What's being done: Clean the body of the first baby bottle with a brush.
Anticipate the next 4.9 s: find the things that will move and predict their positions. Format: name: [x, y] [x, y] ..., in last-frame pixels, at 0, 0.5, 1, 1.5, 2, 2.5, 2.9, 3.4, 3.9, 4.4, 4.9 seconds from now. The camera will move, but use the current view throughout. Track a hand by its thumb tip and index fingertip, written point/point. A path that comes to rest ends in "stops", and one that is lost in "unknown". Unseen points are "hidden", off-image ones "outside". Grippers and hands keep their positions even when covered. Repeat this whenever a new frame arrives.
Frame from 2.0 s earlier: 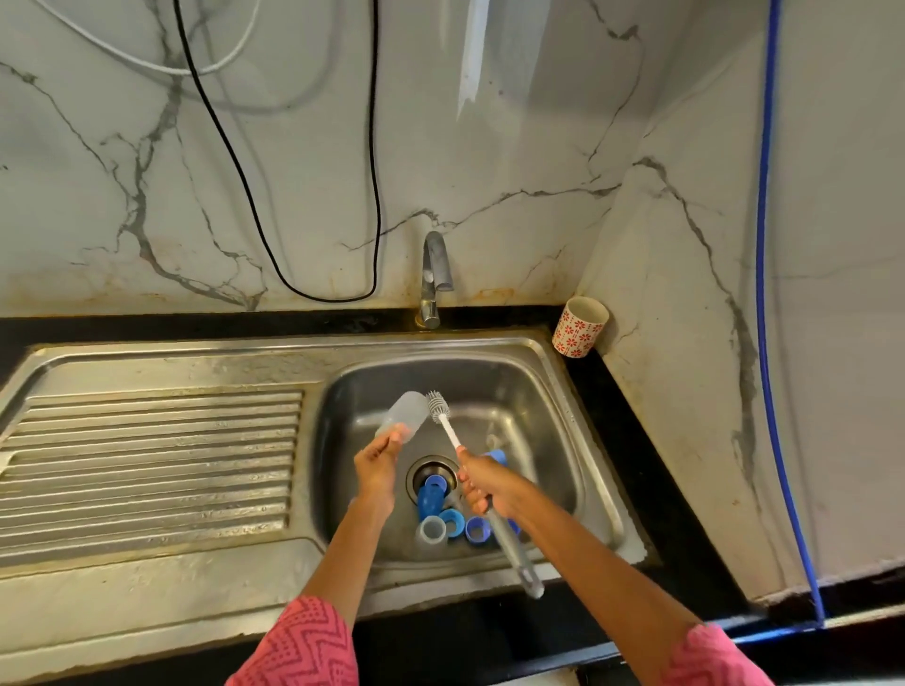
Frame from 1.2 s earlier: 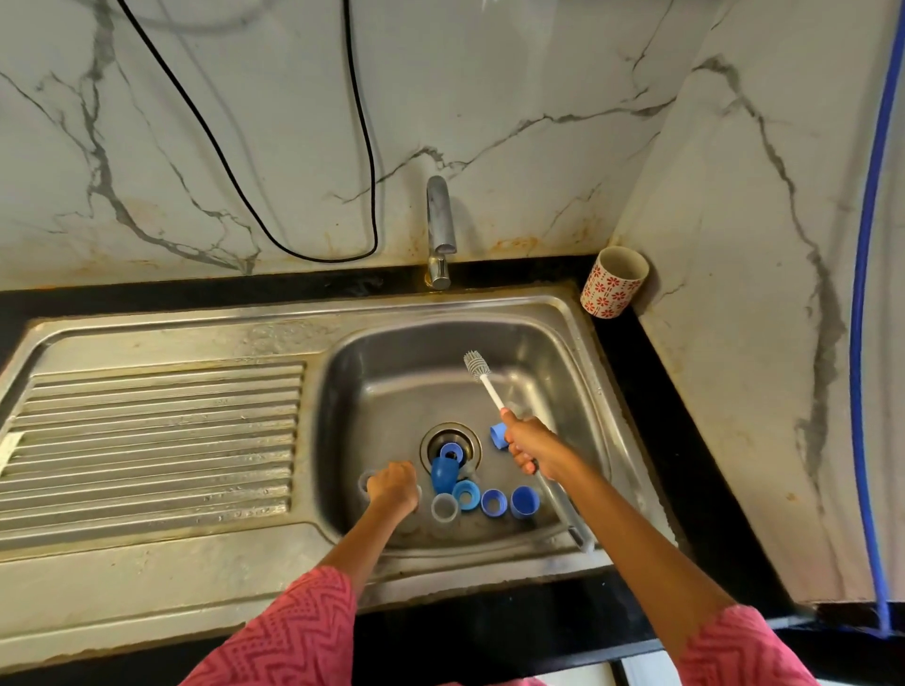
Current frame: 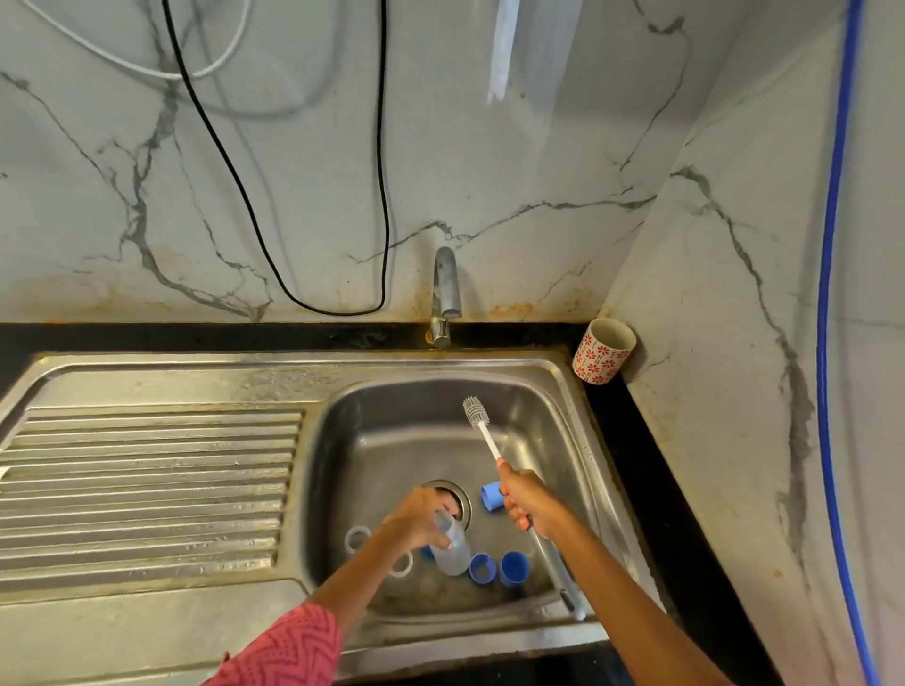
white bottle brush with grey handle: [519, 501] [506, 477] [499, 435] [489, 443] [502, 450] [501, 455] [472, 474] [503, 471] [482, 464] [472, 465] [431, 505]
translucent baby bottle: [450, 545] [402, 429] [427, 362] [451, 429] [445, 407] [441, 407] [419, 358] [425, 363] [405, 414] [420, 405] [386, 419]
left hand: [453, 545]/[456, 511] [388, 387]/[402, 398] [439, 329]/[430, 331] [459, 381]/[456, 409] [471, 407]/[460, 390] [441, 366]/[438, 377] [446, 338]/[436, 330] [456, 340]/[445, 328] [388, 386]/[382, 399] [419, 418]/[416, 415] [381, 437]/[388, 436]
right hand: [500, 460]/[501, 490] [488, 433]/[493, 465] [486, 399]/[487, 428] [482, 405]/[473, 432] [493, 409]/[487, 438] [490, 415]/[488, 444] [454, 442]/[456, 470] [481, 443]/[488, 470] [469, 436]/[473, 476] [453, 441]/[453, 473] [419, 473]/[434, 486]

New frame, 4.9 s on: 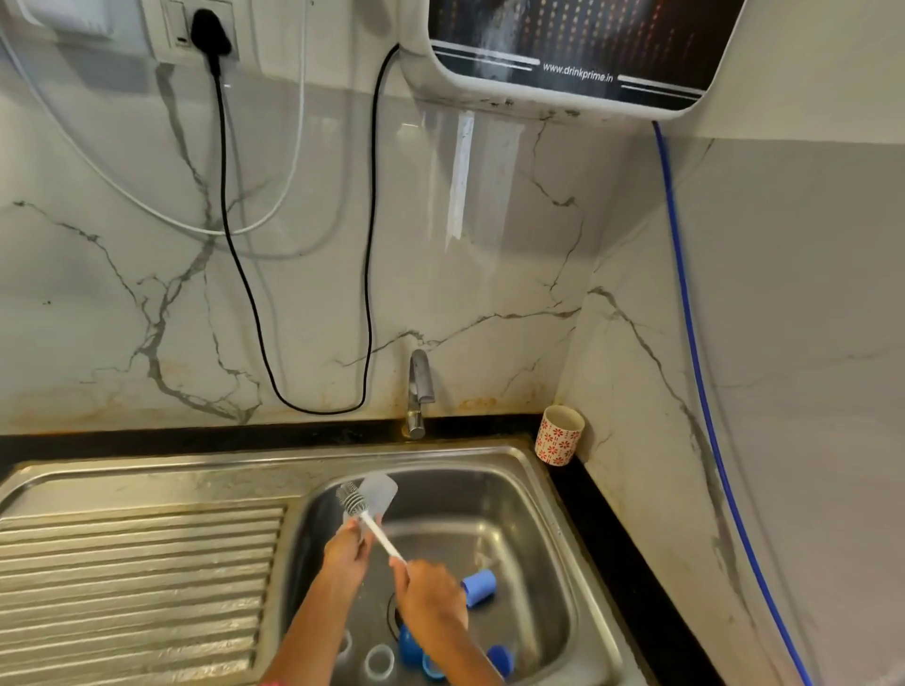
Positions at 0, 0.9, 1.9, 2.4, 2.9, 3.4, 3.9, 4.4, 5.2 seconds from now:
white bottle brush with grey handle: [414, 583] [441, 567] [459, 525] [470, 511] [465, 477] [431, 496] [451, 493] [433, 499] [455, 483]
translucent baby bottle: [371, 501] [365, 483] [344, 449] [349, 442] [381, 405] [367, 413] [370, 422] [362, 415] [374, 401]
left hand: [365, 521]/[370, 522] [388, 485]/[371, 479] [348, 483]/[356, 433] [362, 465]/[378, 440] [385, 397]/[364, 386] [362, 376]/[377, 390] [367, 378]/[365, 401] [364, 372]/[368, 391] [387, 376]/[346, 382]
right hand: [402, 548]/[416, 566] [430, 538]/[430, 572] [433, 497]/[443, 527] [438, 494]/[456, 508] [435, 452]/[454, 461] [408, 460]/[413, 502] [413, 467]/[423, 487] [407, 468]/[419, 506] [424, 451]/[440, 472]

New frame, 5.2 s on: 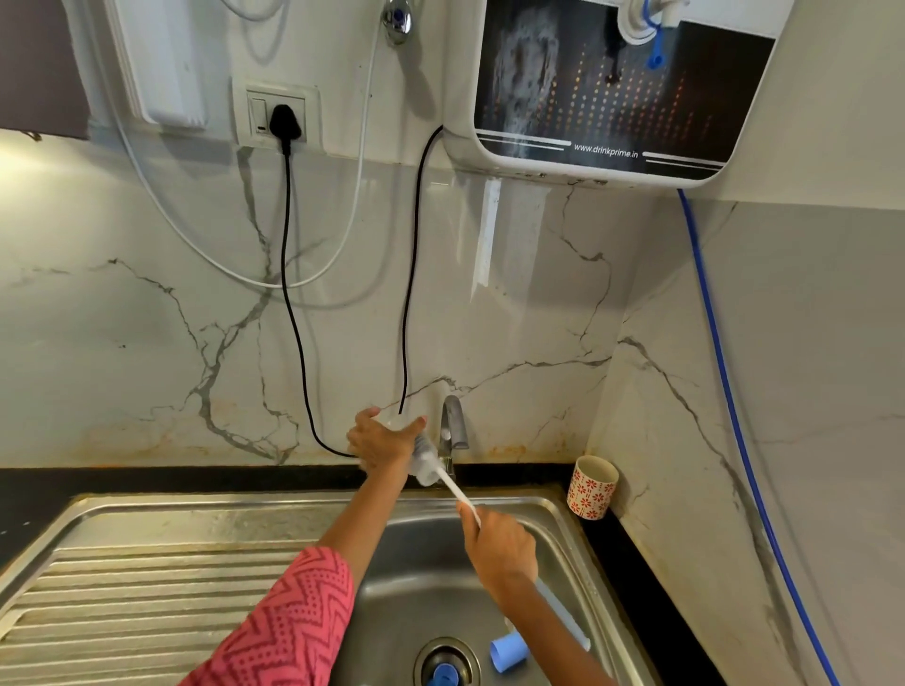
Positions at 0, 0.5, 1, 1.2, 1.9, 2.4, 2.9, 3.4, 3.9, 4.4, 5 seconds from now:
white bottle brush with grey handle: [489, 532] [492, 522] [491, 518] [482, 525] [517, 540] [480, 544] [491, 546] [495, 526] [491, 558] [505, 608] [532, 641]
translucent baby bottle: [410, 446] [436, 418] [427, 413] [409, 417] [384, 430] [406, 437] [393, 435] [416, 451] [396, 460] [412, 501] [418, 518]
left hand: [424, 421]/[384, 426] [428, 396]/[437, 406] [440, 394]/[428, 403] [418, 398]/[408, 412] [392, 402]/[378, 426] [422, 419]/[419, 428] [401, 409]/[387, 420] [426, 426]/[411, 439] [406, 435]/[378, 446] [432, 482]/[412, 493] [423, 492]/[390, 507]
right hand: [459, 498]/[473, 520] [470, 490]/[475, 527] [469, 486]/[469, 521] [466, 496]/[470, 533] [485, 503]/[497, 522] [454, 501]/[463, 538] [469, 514]/[485, 554] [469, 498]/[480, 525] [464, 530]/[479, 571] [467, 569]/[485, 594] [492, 605]/[516, 659]

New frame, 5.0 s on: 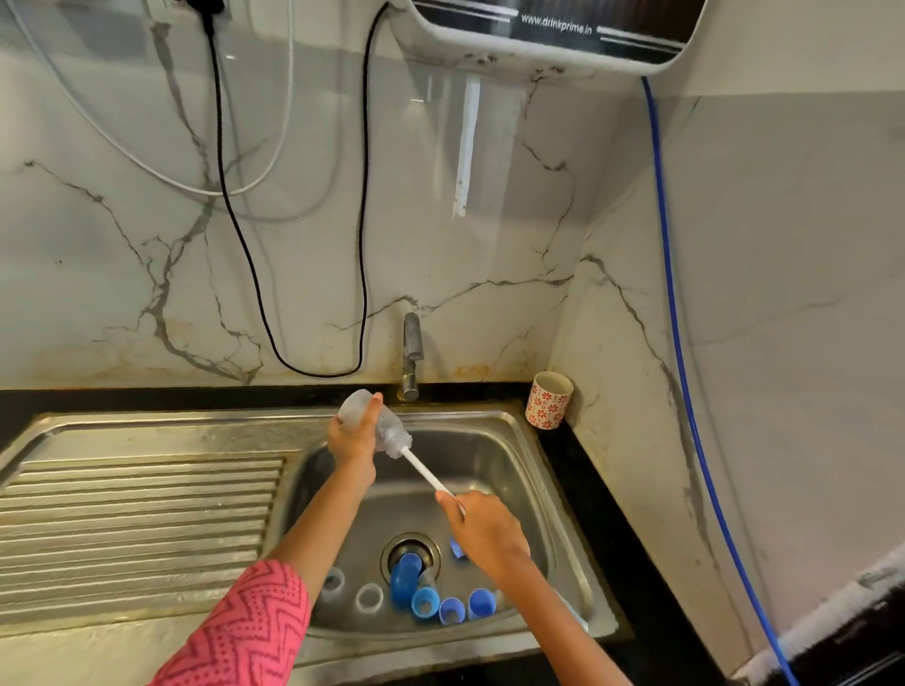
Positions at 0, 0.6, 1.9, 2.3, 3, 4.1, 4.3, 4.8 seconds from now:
white bottle brush with grey handle: [471, 516] [487, 516] [475, 448] [459, 489] [483, 483] [477, 492] [463, 484] [461, 474]
translucent baby bottle: [375, 423] [368, 416] [363, 416] [372, 426] [374, 446] [372, 423] stops
left hand: [377, 398]/[349, 414] [377, 391]/[342, 405] [365, 439]/[367, 392] [359, 430]/[368, 393] [387, 459]/[369, 435] [377, 453]/[374, 408] [376, 448]/[368, 404] [377, 448]/[363, 413]
right hand: [436, 489]/[456, 531] [465, 490]/[486, 533] [438, 434]/[458, 459] [435, 465]/[448, 498] [451, 455]/[465, 481] [453, 466]/[466, 502] [443, 456]/[452, 491] [441, 451]/[456, 488]

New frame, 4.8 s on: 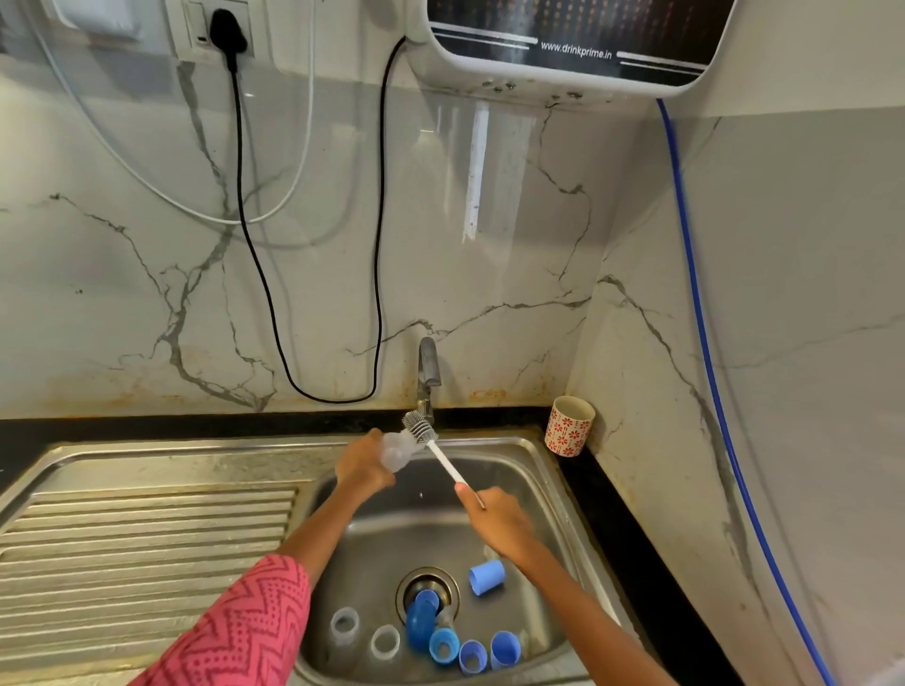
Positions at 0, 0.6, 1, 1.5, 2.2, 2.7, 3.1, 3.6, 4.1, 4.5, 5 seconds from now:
white bottle brush with grey handle: [484, 509] [486, 519] [480, 509] [513, 495] [489, 514] [472, 520] [491, 512] [516, 524] [534, 572] [497, 578] [472, 573]
translucent baby bottle: [393, 451] [376, 451] [389, 455] [376, 464] [383, 447] [406, 433] [404, 447] [395, 505] [407, 497] [403, 522] [393, 517]
left hand: [393, 480]/[378, 443] [384, 476]/[363, 451] [398, 485]/[379, 447] [377, 477]/[384, 436] [376, 478]/[388, 438] [390, 454]/[411, 427] [397, 461]/[413, 424] [388, 536]/[400, 451] [418, 474]/[398, 475] [386, 485]/[379, 500] [380, 513]/[374, 525]
right hand: [462, 484]/[478, 525] [459, 493]/[479, 530] [458, 483]/[471, 523] [469, 483]/[493, 491] [455, 489]/[478, 515] [443, 481]/[452, 527] [457, 483]/[479, 508] [479, 515]/[511, 522] [498, 549]/[521, 583] [467, 547]/[484, 590] [438, 544]/[457, 578]

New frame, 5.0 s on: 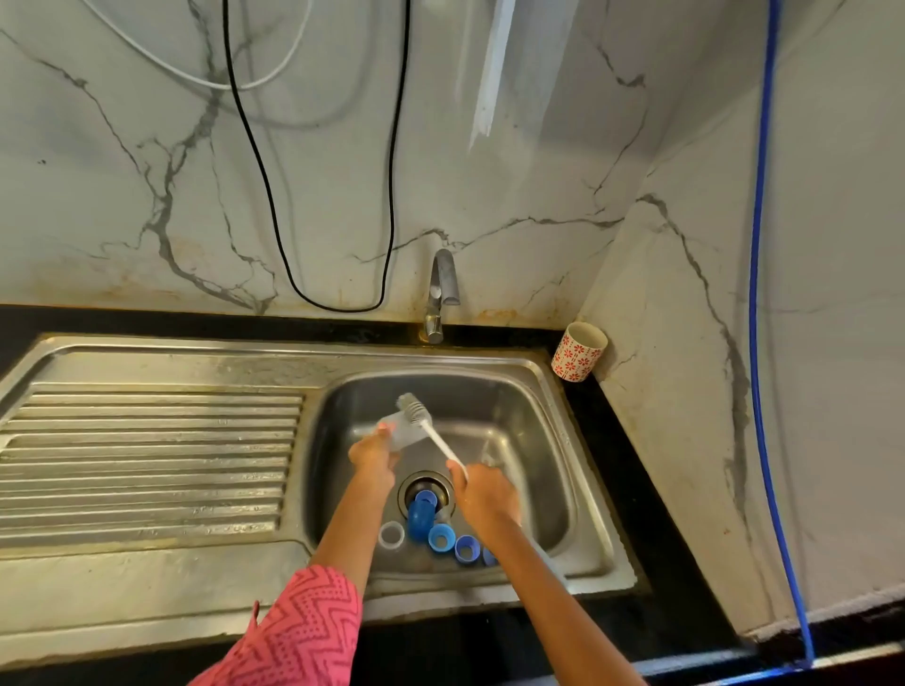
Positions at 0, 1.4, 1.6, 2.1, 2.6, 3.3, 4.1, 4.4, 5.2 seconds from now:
white bottle brush with grey handle: [478, 487] [489, 468] [476, 487] [489, 471] [506, 465] [489, 475] [502, 457] [503, 444] [506, 468]
translucent baby bottle: [402, 430] [418, 407] [398, 407] [402, 380] [416, 401] [359, 389] [386, 403] [411, 417] [411, 420]
left hand: [389, 426]/[382, 435] [401, 417]/[399, 427] [394, 422]/[395, 430] [400, 400]/[409, 410] [405, 414]/[402, 419] [374, 409]/[356, 409] [409, 423]/[392, 394] [429, 422]/[438, 407] [420, 438]/[433, 412]
right hand: [448, 460]/[462, 489] [468, 443]/[471, 470] [458, 453]/[465, 482] [462, 440]/[468, 478] [493, 431]/[497, 468] [463, 447]/[476, 486] [471, 436]/[488, 469] [470, 430]/[481, 433] [475, 450]/[492, 471]

